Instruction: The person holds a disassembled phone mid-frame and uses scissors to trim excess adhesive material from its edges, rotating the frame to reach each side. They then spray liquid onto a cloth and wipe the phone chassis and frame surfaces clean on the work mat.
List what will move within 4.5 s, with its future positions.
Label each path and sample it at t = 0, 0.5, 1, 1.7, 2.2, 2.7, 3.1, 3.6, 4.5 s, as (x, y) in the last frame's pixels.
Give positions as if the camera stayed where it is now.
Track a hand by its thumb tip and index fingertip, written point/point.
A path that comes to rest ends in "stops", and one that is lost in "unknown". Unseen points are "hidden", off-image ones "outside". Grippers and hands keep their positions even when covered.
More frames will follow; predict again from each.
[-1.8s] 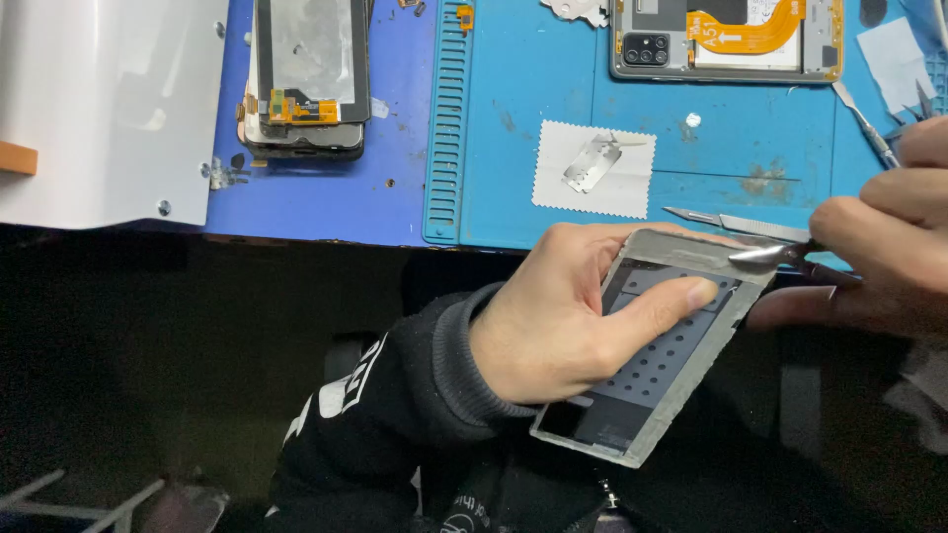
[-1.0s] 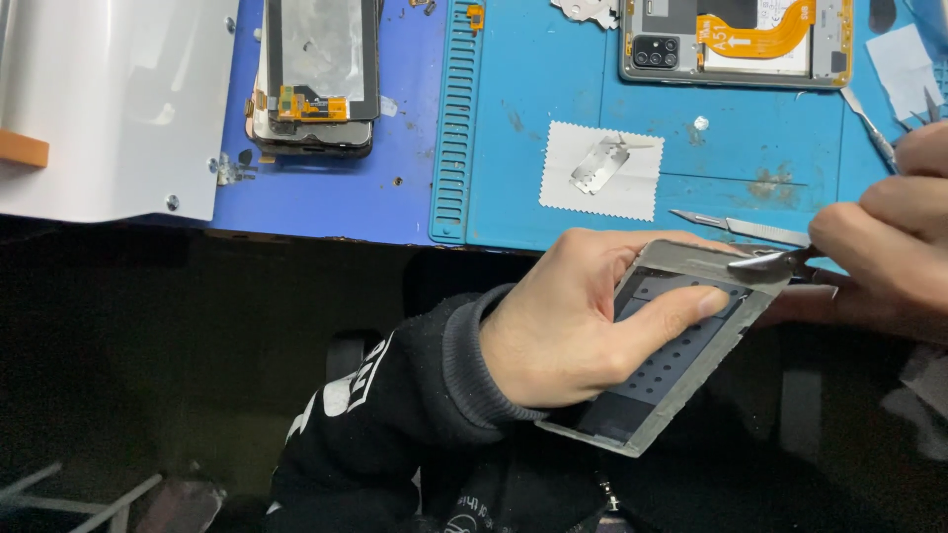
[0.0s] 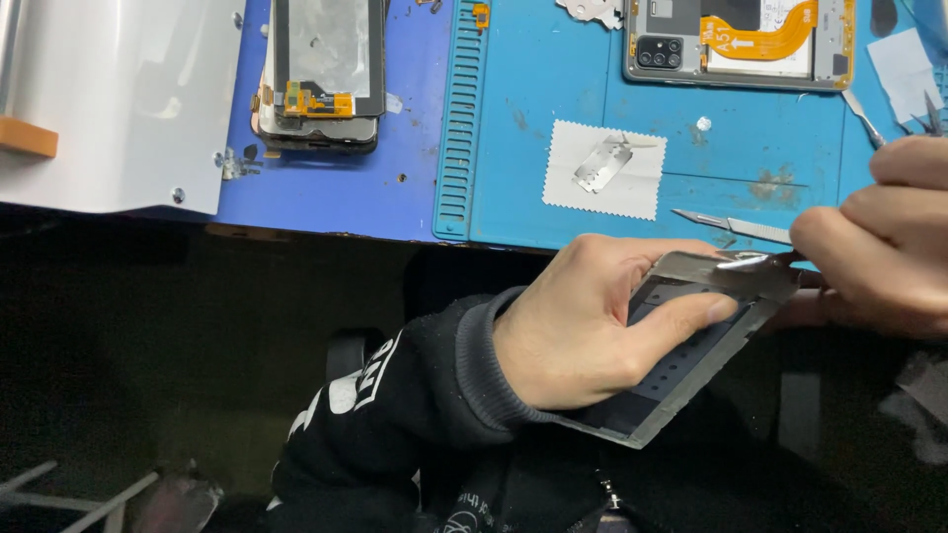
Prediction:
gray phone back cover with taped edges: (673, 351) (674, 352) (679, 354) (661, 322) (671, 316) (678, 318) (681, 343) (679, 347) (673, 365)
small metal scissors: (782, 261) (771, 262) (767, 269) (822, 201) (878, 226) (810, 243) (779, 245) (783, 242) (782, 266)
left hand: (723, 313)/(738, 294) (720, 314)/(737, 291) (719, 321)/(738, 291) (712, 261)/(725, 252) (692, 253)/(684, 223) (715, 266)/(733, 240) (731, 294)/(750, 266) (735, 293)/(738, 282) (737, 324)/(739, 303)
right hand: (800, 329)/(827, 252) (822, 289)/(823, 250) (852, 296)/(820, 262) (801, 266)/(822, 173) (846, 280)/(823, 197) (821, 341)/(797, 235) (784, 331)/(756, 228) (790, 335)/(791, 263) (833, 356)/(805, 265)

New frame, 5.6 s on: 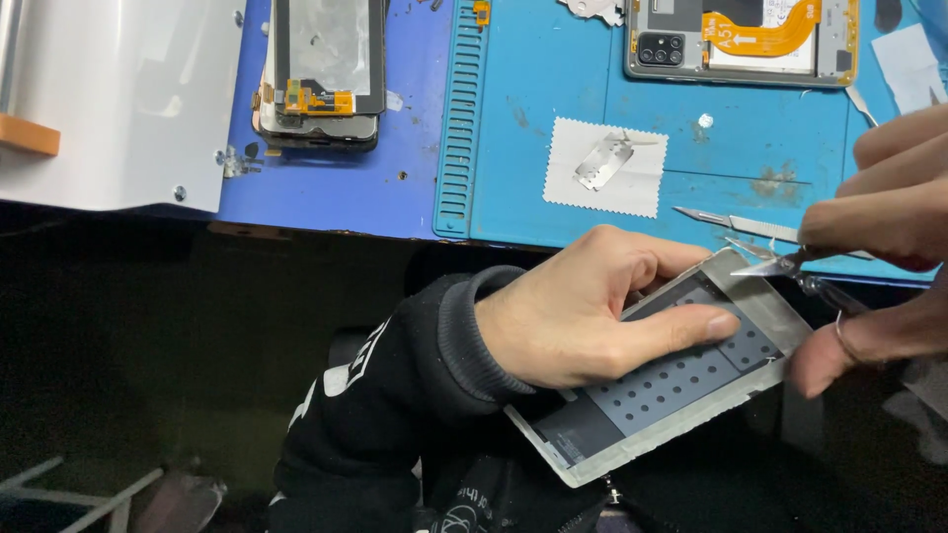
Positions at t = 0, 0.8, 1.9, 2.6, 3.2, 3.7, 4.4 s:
gray phone back cover with taped edges: (656, 367) (654, 378) (653, 384) (658, 368) (800, 55) (596, 161) (619, 175)
small metal scissors: (795, 271) (796, 282) (799, 284) (913, 216) outside (808, 220) (794, 230)
left hand: (726, 328)/(750, 316) (728, 347)/(748, 338) (734, 354)/(753, 346) (725, 339)/(742, 332) (588, 212)/(728, 77) (667, 157)/(708, 131) (712, 180)/(739, 144)
right hand: (850, 378)/(814, 281) (838, 379)/(832, 300) (847, 385)/(842, 304) unknown

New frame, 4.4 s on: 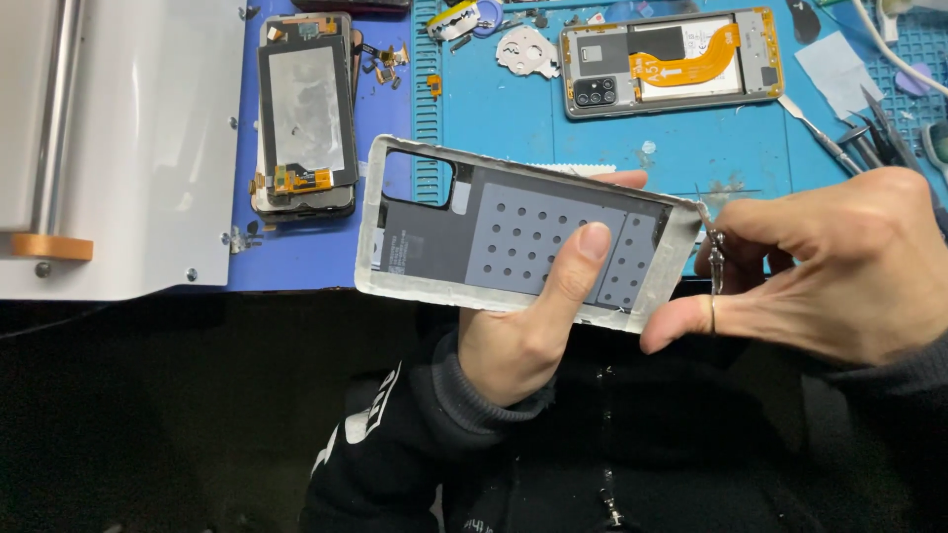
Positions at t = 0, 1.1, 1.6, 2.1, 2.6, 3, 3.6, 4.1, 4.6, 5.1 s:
gray phone back cover with taped edges: (529, 235) (522, 230) (531, 239) (527, 236) (532, 244) (540, 242) (543, 246) (541, 248) (547, 247) (557, 252)
small metal scissors: (715, 255) (776, 237) (735, 251) (730, 239) (743, 233) (783, 228) (746, 241) (735, 230) (761, 249) (771, 262)
left hand: (602, 232)/(626, 197) (594, 232)/(625, 203) (603, 243)/(633, 213) (596, 234)/(624, 211) (598, 238)/(625, 211) (606, 240)/(641, 213) (611, 239)/(637, 213) (602, 233)/(627, 206) (612, 244)/(645, 215) (619, 251)/(653, 227)
right hand: (656, 335)/(715, 249) (730, 329)/(762, 252) (678, 341)/(690, 223) (681, 308)/(759, 253) (711, 296)/(772, 268) (735, 322)/(809, 254) (715, 319)/(757, 239) (726, 296)/(783, 243) (716, 336)/(735, 231) (719, 363)/(718, 240)

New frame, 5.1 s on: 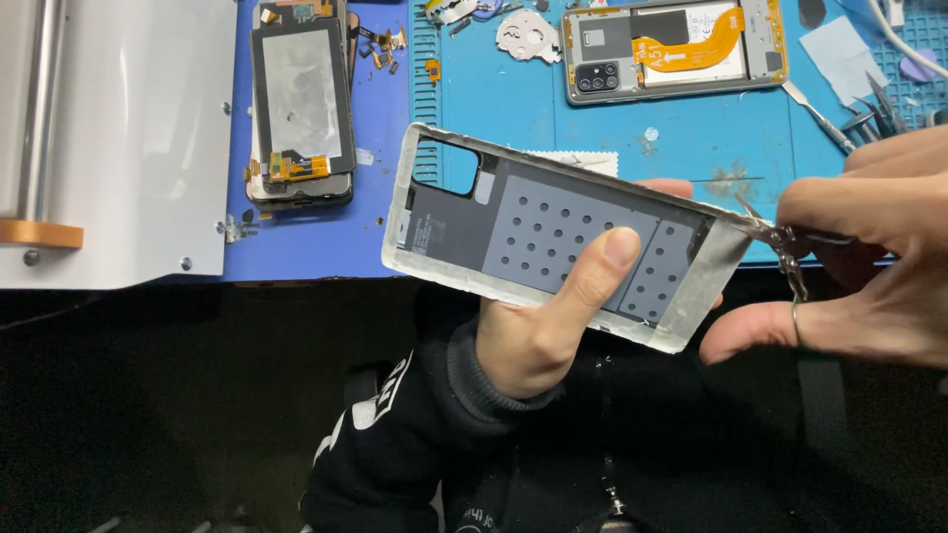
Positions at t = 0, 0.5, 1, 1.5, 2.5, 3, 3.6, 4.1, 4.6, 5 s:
small metal scissors: (784, 247) (789, 247) (801, 229) (785, 240) (815, 223) (793, 236) (815, 226) (800, 242) (799, 238) (797, 231)
left hand: (630, 237)/(666, 211) (628, 238)/(668, 209) (607, 231)/(649, 194) (625, 240)/(665, 204) (617, 238)/(664, 186) (635, 244)/(671, 218) (638, 242)/(676, 215) (648, 249)/(679, 226) (643, 250)/(677, 222) (644, 252)/(669, 214)
right hand: (728, 351)/(728, 225) (752, 356)/(785, 262) (756, 331)/(794, 227) (729, 352)/(791, 249) (772, 329)/(830, 231) (771, 340)/(814, 251) (796, 314)/(844, 219) (783, 340)/(806, 228) (781, 330)/(827, 243) (787, 317)/(802, 232)

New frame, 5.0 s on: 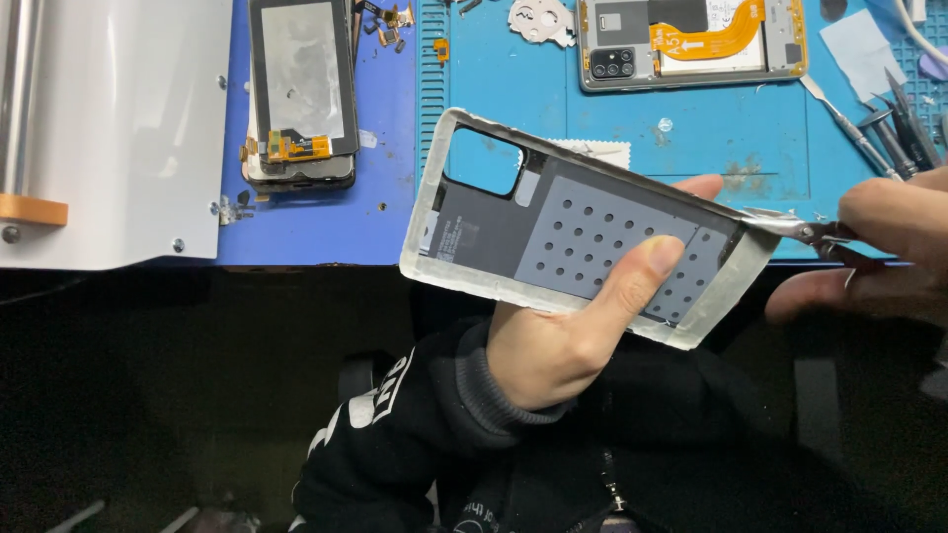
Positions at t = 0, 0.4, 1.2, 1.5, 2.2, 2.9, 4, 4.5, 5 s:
gray phone back cover with taped edges: (588, 232) (591, 240) (599, 241) (595, 235) (587, 228) (600, 232) (610, 242) (612, 242) (619, 242)
small metal scissors: (815, 234) (807, 235) (806, 231) (836, 222) (822, 238) (851, 233) (811, 232) (782, 229) (773, 234)
left hand: (668, 250)/(695, 211) (676, 262)/(705, 209) (680, 276)/(688, 270) (675, 256)/(702, 226) (668, 244)/(701, 222) (679, 256)/(709, 223) (692, 281)/(704, 272) (698, 286)/(703, 278) (703, 295)/(700, 293)
right hand: (798, 321)/(819, 235) (799, 312)/(826, 232) (784, 293)/(798, 223) (793, 310)/(807, 228) (787, 338)/(825, 245) (818, 358)/(840, 235) (806, 326)/(816, 248) (759, 349)/(777, 230) (740, 338)/(760, 255)

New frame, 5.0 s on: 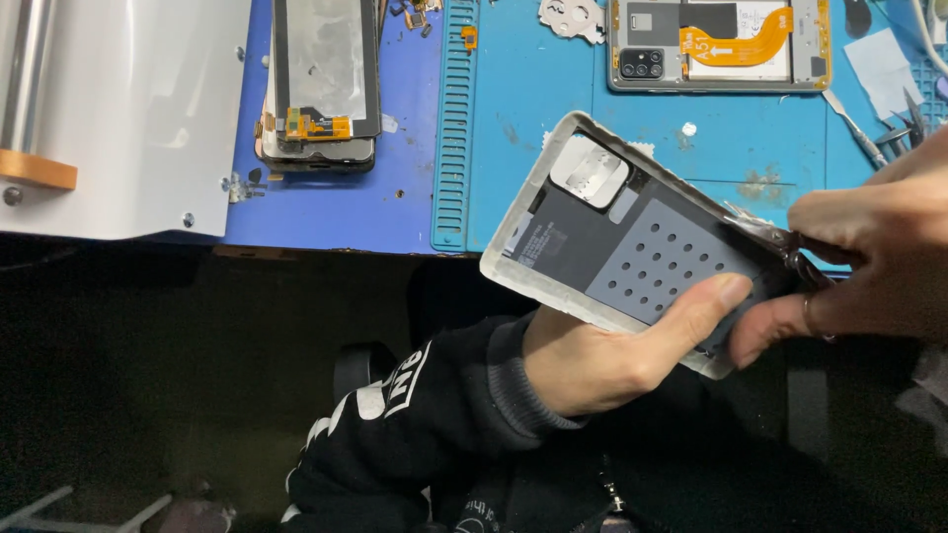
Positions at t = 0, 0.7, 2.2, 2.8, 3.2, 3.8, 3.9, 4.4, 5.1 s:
gray phone back cover with taped edges: (646, 246) (667, 258) (672, 240) (690, 253) (695, 262) (700, 270) (697, 269) (688, 255) (694, 246)
small metal scissors: (788, 246) (804, 248) (787, 222) (795, 220) (796, 227) (802, 230) (804, 228) (886, 172) (791, 219)
left hand: (731, 303)/(726, 300) (744, 313)/(743, 312) (731, 291)/(734, 286) (743, 317)/(745, 296) (741, 323)/(745, 299) (730, 341)/(747, 314) (713, 334)/(738, 302) (740, 305)/(747, 265) (727, 278)/(727, 246)
right hand: (750, 347)/(773, 266) (758, 344)/(780, 278) (780, 328)/(796, 260) (786, 328)/(790, 255) (778, 337)/(793, 258) (787, 335)/(806, 258) (784, 330)/(806, 256) (809, 297)/(788, 173) (778, 332)/(804, 233)

